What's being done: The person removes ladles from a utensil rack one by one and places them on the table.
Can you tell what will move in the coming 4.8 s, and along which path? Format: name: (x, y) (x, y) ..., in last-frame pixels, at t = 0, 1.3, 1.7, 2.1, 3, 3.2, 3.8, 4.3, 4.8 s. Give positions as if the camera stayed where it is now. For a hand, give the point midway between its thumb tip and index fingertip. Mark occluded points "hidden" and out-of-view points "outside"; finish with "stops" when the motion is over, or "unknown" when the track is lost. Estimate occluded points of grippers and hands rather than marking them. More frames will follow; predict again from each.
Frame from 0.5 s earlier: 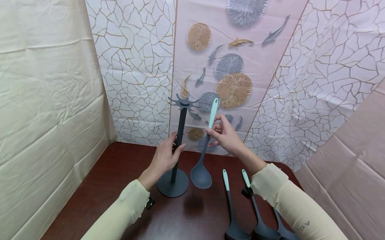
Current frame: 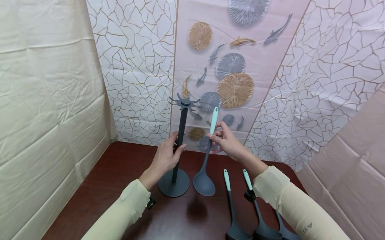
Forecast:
grey ladle with mint handle: (208, 155) (208, 169) (209, 174) (208, 178) (208, 187) (208, 190) (208, 194) (208, 199) (209, 201)
right hand: (213, 131) (213, 144) (213, 149) (212, 154) (212, 166) (211, 168) (211, 172) (211, 177) (211, 180)

